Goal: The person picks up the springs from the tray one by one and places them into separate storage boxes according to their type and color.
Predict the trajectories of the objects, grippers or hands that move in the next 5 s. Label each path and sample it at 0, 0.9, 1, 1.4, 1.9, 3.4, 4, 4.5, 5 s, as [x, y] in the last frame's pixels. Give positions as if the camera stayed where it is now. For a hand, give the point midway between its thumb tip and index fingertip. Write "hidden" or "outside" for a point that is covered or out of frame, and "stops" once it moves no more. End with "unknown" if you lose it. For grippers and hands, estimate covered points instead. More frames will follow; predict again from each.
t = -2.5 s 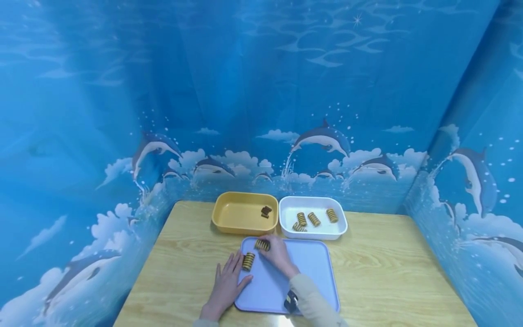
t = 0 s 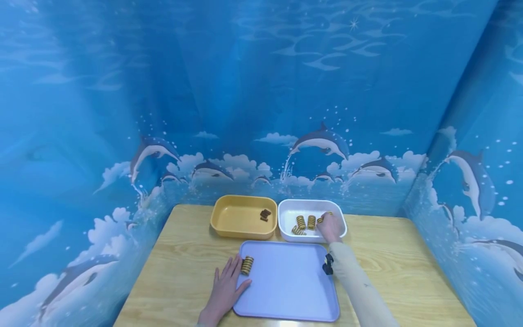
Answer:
large yellow spring: [247, 265] [247, 265] [247, 265] [247, 265] [246, 266] [277, 245] [293, 228] [317, 211] [315, 210]
right hand: [321, 222] [308, 217] [302, 219] [271, 233] [246, 261] [272, 247] [288, 229] [312, 208] [313, 209]

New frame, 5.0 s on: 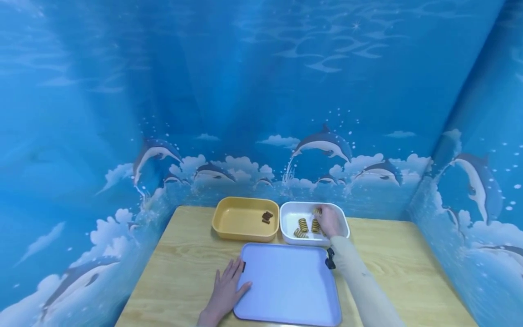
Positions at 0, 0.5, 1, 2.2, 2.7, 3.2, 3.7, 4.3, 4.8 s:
small brown spring: [244, 267] [244, 267] [244, 267] [244, 267] [243, 267] [254, 258] [262, 250] [264, 221] [260, 222]
right hand: [315, 211] [315, 215] [308, 209] [245, 262] [242, 267] [252, 260] [261, 251] [263, 220] [259, 225]

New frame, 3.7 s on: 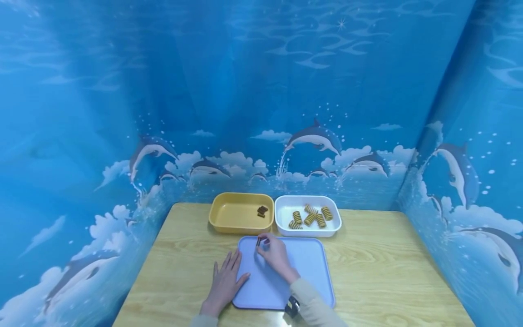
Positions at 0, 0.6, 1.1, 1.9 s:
small brown spring: [258, 242] [259, 214] [255, 216] [257, 219]
right hand: [257, 243] [258, 214] [255, 219] [264, 208]

